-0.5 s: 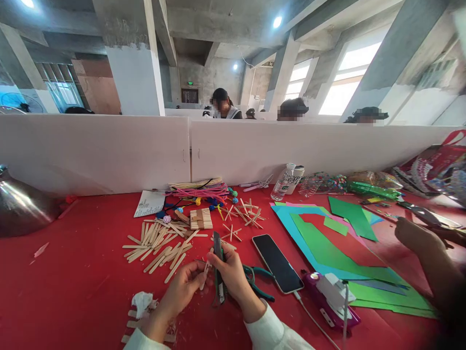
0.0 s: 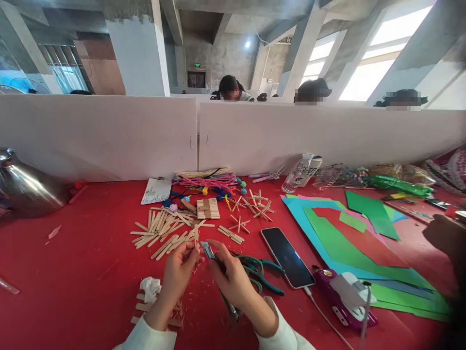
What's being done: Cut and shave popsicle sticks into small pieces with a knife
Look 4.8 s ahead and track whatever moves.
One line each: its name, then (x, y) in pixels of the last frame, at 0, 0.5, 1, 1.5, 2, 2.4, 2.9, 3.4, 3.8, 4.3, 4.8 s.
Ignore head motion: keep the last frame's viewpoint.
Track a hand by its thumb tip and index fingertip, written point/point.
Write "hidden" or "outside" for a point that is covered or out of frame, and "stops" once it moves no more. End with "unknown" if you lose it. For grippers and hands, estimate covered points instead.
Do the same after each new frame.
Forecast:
utility knife with green cord: (221, 275) (221, 277) (222, 282) (216, 288) (214, 291) (218, 283) (218, 284) (215, 292) (218, 283) (217, 286) (216, 287)
right hand: (212, 261)/(206, 246) (213, 267)/(201, 247) (211, 269)/(199, 250) (203, 265)/(199, 249) (204, 267)/(198, 249) stops

